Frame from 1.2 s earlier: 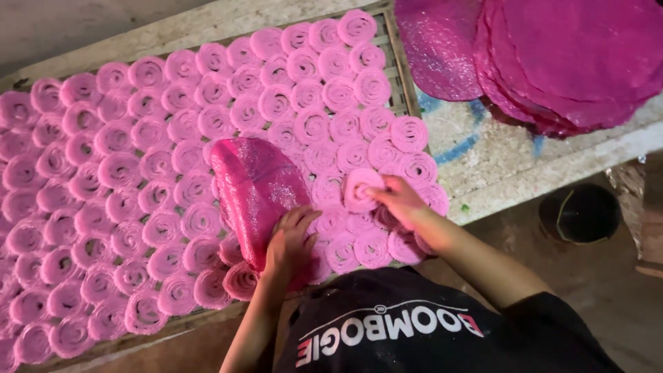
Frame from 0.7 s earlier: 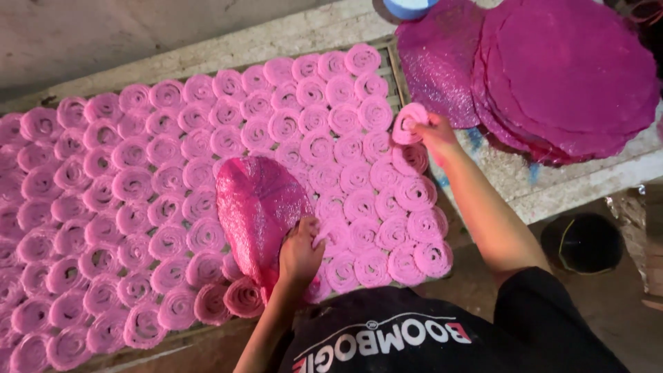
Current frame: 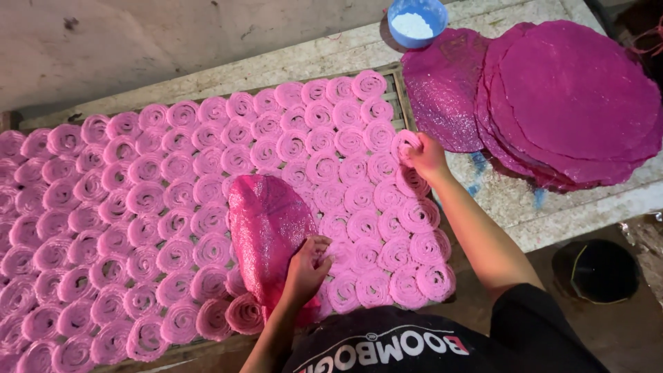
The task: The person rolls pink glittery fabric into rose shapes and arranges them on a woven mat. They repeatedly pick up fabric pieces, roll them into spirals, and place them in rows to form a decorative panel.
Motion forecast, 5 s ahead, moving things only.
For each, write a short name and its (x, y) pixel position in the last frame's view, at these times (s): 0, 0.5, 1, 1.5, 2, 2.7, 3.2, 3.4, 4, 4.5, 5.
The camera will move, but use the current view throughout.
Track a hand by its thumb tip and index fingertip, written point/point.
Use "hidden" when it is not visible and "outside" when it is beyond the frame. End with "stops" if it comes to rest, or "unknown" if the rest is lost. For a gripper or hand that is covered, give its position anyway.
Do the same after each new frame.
pink spiral rosette: (336, 254) (332, 256) (359, 211) (397, 119) (390, 121) (392, 117) (399, 85) (388, 84) (400, 87) stops
round shiny magenta mesh sheet: (271, 238) (271, 238) (271, 238) (271, 238) (271, 238) (271, 238) (271, 238) (271, 238) (271, 238) (270, 247) (537, 48)
left hand: (332, 259)/(328, 243) (330, 259)/(325, 241) (360, 221)/(355, 200) (306, 231)/(304, 218) (240, 265)/(233, 255) (232, 276)/(220, 266) (232, 279)/(221, 270) (230, 279)/(222, 274) (241, 269)/(212, 263) (231, 261)/(226, 256) (386, 116)/(383, 106)
right hand: (408, 149)/(411, 138) (407, 154)/(414, 133) (380, 186)/(365, 201) (404, 116)/(402, 107) (397, 120)/(399, 103) (397, 114)/(405, 103) (398, 80)/(400, 75) (396, 84)/(402, 76) (348, 154)/(345, 150) (295, 189)/(296, 182) (647, 63)/(654, 62)

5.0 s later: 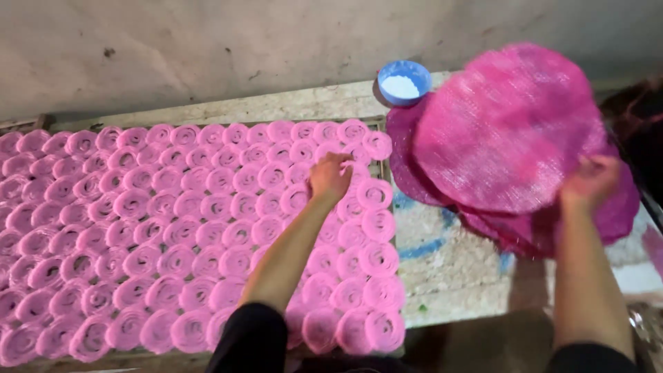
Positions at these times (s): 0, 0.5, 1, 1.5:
round shiny magenta mesh sheet: (508, 130) (527, 174) stops
left hand: (348, 169)/(348, 160) (368, 143)/(359, 137) (358, 163)/(366, 153) (142, 295)/(119, 292)
right hand: (594, 156)/(600, 156) (581, 234)/(589, 231) (507, 228)/(512, 222) (379, 286)/(372, 279)

